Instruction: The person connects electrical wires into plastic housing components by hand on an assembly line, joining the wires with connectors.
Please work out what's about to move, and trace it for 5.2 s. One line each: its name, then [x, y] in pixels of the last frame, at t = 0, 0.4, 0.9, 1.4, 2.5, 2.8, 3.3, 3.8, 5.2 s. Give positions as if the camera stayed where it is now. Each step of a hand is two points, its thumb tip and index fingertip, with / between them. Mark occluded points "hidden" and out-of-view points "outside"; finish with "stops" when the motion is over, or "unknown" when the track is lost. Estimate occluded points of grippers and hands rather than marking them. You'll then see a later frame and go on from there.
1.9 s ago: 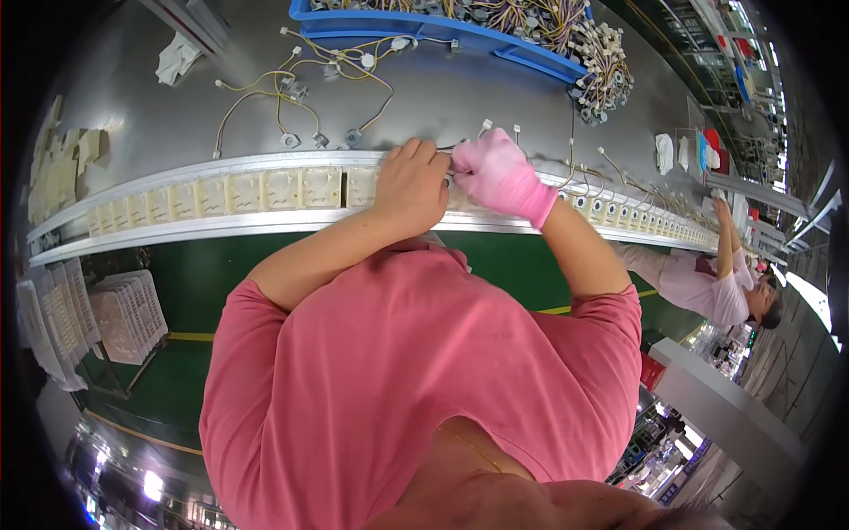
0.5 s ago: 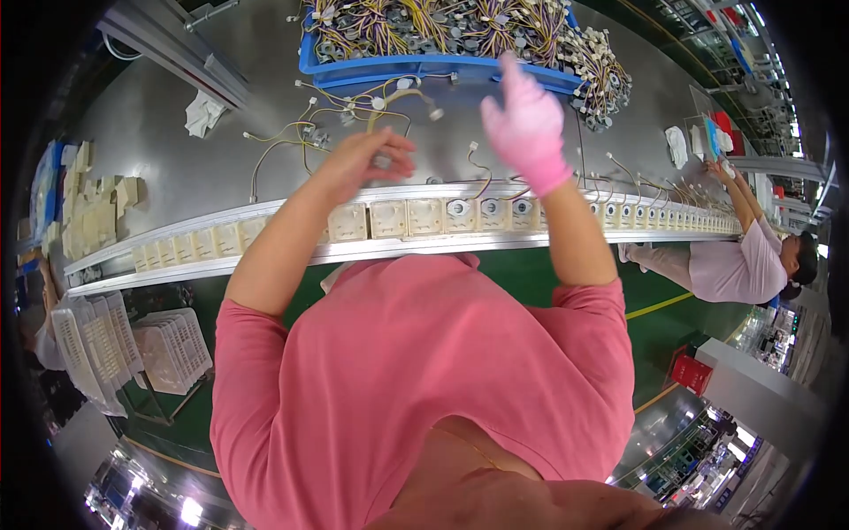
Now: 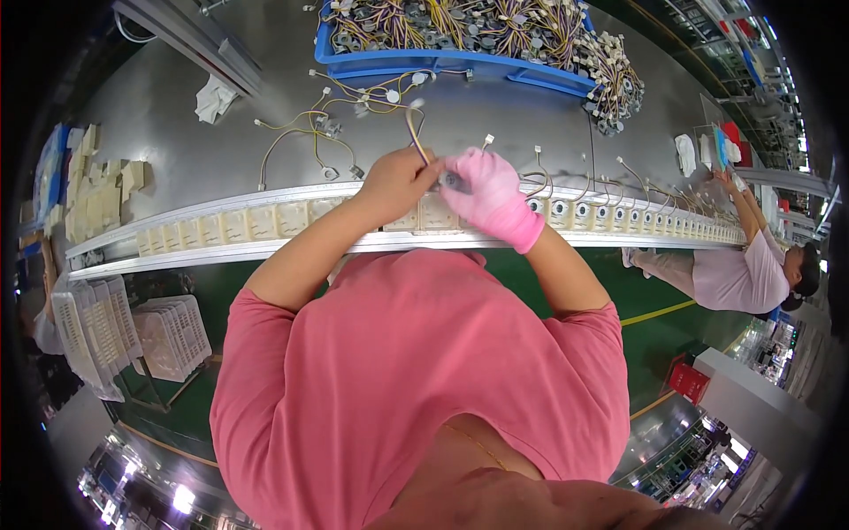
small round motor with wire lead: [450, 179] [433, 202] [432, 202] [436, 208] [438, 202] [436, 198] [435, 207] stops
small round motor with wire lead: [393, 163] [393, 163] [393, 163] [393, 163] [393, 163] [393, 163] [404, 164] [380, 120] [388, 194]
left hand: [436, 169]/[427, 177] [433, 202]/[429, 196] [428, 201]/[430, 188] [430, 197]/[428, 190] [436, 198]/[437, 193] [434, 201]/[435, 191] [433, 210]/[433, 199] [401, 123]/[400, 137] [380, 200]/[379, 189]
right hand: [447, 183]/[449, 165] [446, 216]/[444, 194] [441, 215]/[430, 192] [455, 208]/[444, 181] [458, 198]/[466, 196] [458, 195]/[464, 192] [427, 97]/[424, 96] [471, 85]/[457, 90] [394, 211]/[404, 207]

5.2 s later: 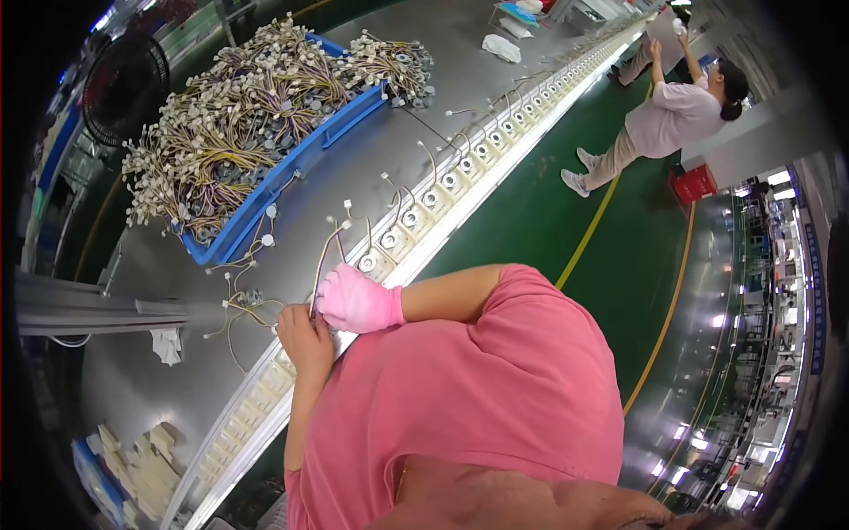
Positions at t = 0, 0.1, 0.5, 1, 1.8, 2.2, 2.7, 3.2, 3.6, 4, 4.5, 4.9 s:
small round motor with wire lead: [272, 211] [272, 211] [272, 211] [272, 211] [272, 211] [272, 211] [272, 211] [273, 229] [257, 244] [232, 264] [244, 298] [242, 314]
left hand: [318, 317]/[311, 311] [319, 318]/[311, 312] [318, 317]/[313, 309] [316, 311]/[310, 311] [329, 300]/[324, 299] [330, 303]/[325, 297] [333, 305]/[323, 301] [330, 310]/[322, 307] [288, 283]/[300, 284] [293, 316]/[298, 314] [260, 363]/[262, 356] [255, 295]/[257, 286]
right hand: [332, 316]/[336, 307] [331, 315]/[337, 307] [322, 319]/[292, 311] [331, 304]/[325, 297] [334, 290]/[337, 282] [343, 285]/[344, 278] [303, 220]/[286, 216] [282, 233]/[271, 227] [264, 249]/[265, 244] [240, 273]/[240, 254] [251, 293]/[250, 294] [228, 304]/[225, 314]

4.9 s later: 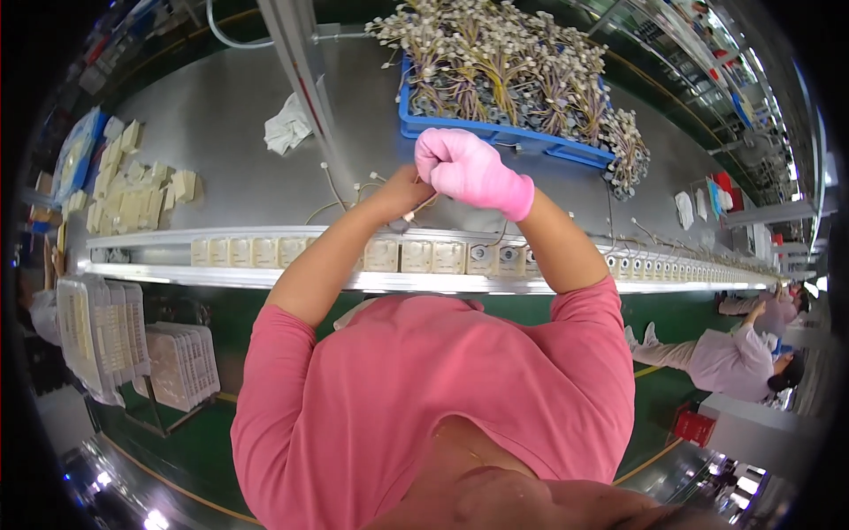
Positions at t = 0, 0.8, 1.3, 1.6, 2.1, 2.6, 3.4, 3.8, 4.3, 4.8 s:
small round motor with wire lead: [424, 185] [450, 219] [444, 247] [441, 248] [440, 246] [451, 243] [456, 242] [464, 246] [462, 255] [462, 255]
left hand: [443, 186]/[443, 182] [448, 202]/[435, 216] [439, 250]/[435, 243] [439, 249]/[439, 236] [440, 251]/[443, 241] [447, 245]/[443, 239] [448, 245]/[446, 243] [447, 249]/[447, 241] [449, 255]/[448, 245] [442, 250]/[445, 244]
right hand: [440, 169]/[432, 173] [446, 230]/[446, 209] [450, 259]/[456, 243] [449, 257]/[447, 243] [455, 262]/[440, 232] [467, 251]/[463, 238] [463, 246]/[469, 242] [467, 247]/[476, 246] [466, 160]/[457, 148] [482, 184]/[474, 177]

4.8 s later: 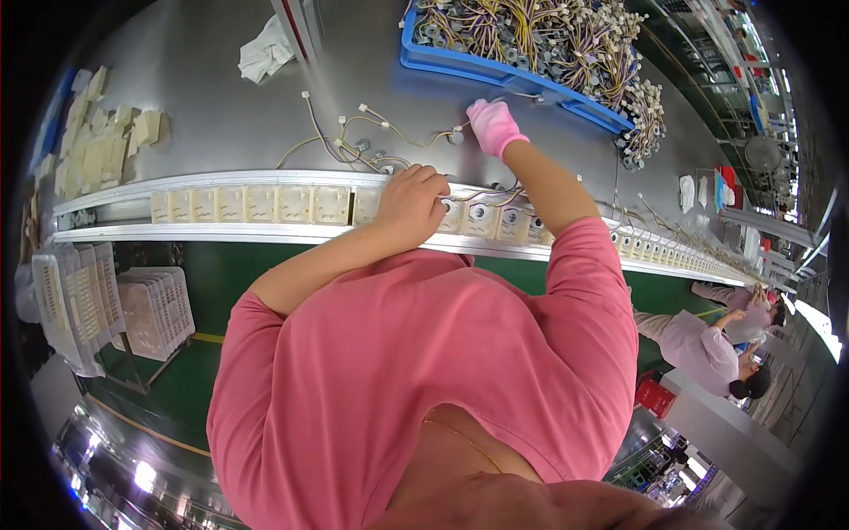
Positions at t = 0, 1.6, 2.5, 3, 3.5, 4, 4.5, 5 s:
small round motor with wire lead: [536, 99] [414, 161] [398, 200] [399, 195] [398, 199] [397, 197] stops
left hand: [438, 201]/[441, 195] [409, 123]/[417, 146] [394, 194]/[390, 189] [382, 191]/[384, 181] [383, 190]/[384, 180] [379, 190]/[384, 179] [382, 187]/[384, 177] [385, 186]/[386, 177]
right hand: [485, 126]/[477, 117] [403, 173]/[412, 136] [397, 204]/[410, 183] [398, 202]/[403, 196] [392, 199]/[399, 196] [393, 200]/[400, 200] [403, 190]/[401, 165] [401, 195]/[403, 185]

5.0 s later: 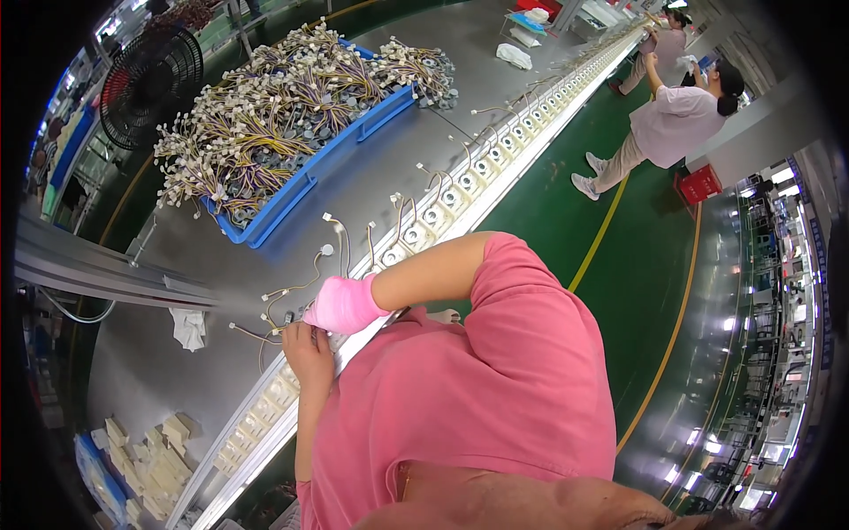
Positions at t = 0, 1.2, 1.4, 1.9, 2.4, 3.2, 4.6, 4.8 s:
small round motor with wire lead: [326, 249] [326, 249] [326, 249] [328, 245] [273, 310] [307, 332] [307, 346] [303, 350]
left hand: [319, 329]/[313, 324] [331, 320]/[327, 315] [332, 320]/[327, 314] [333, 321]/[327, 316] [281, 301]/[285, 303] [299, 330]/[297, 335] [306, 347]/[299, 341] [305, 346]/[299, 341]
right hand: [332, 323]/[326, 317] [339, 309]/[343, 300] [345, 306]/[348, 298] [320, 244]/[320, 240] [267, 303]/[269, 299] [312, 337]/[310, 324] [312, 334]/[297, 332] [300, 341]/[290, 337]

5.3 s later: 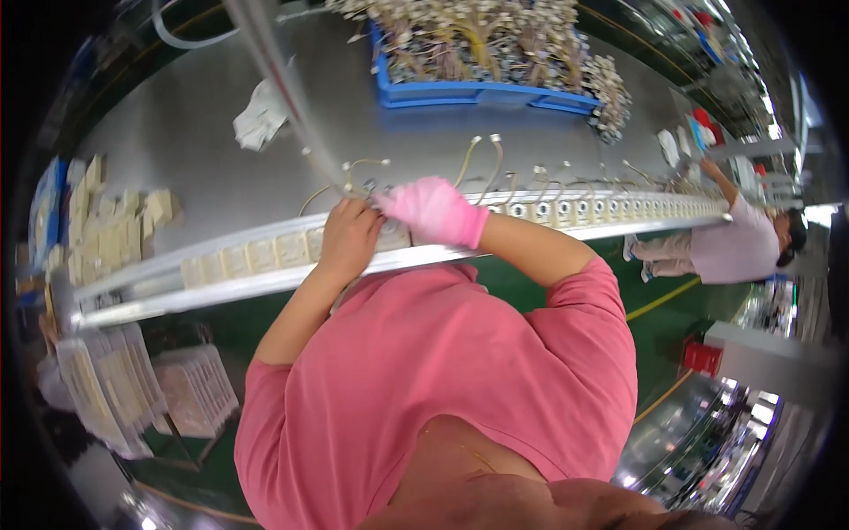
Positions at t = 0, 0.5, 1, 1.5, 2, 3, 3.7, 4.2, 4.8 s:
small round motor with wire lead: [370, 185] [370, 185] [370, 185] [370, 185] [370, 185] [370, 185] [371, 171] [343, 164] [365, 177]
left hand: [381, 221]/[377, 217] [390, 220]/[386, 213] [390, 216]/[384, 212] [390, 214]/[386, 210] [395, 213]/[394, 209] [396, 219]/[392, 211] [355, 176]/[340, 153] [350, 152]/[353, 170] [351, 165]/[352, 188]
right hand: [403, 214]/[385, 198] [407, 218]/[394, 200] [409, 206]/[413, 204] [404, 210]/[408, 205] [411, 210]/[414, 203] [416, 188]/[400, 184] [364, 145]/[365, 154] [417, 79]/[400, 71] [364, 186]/[357, 156]

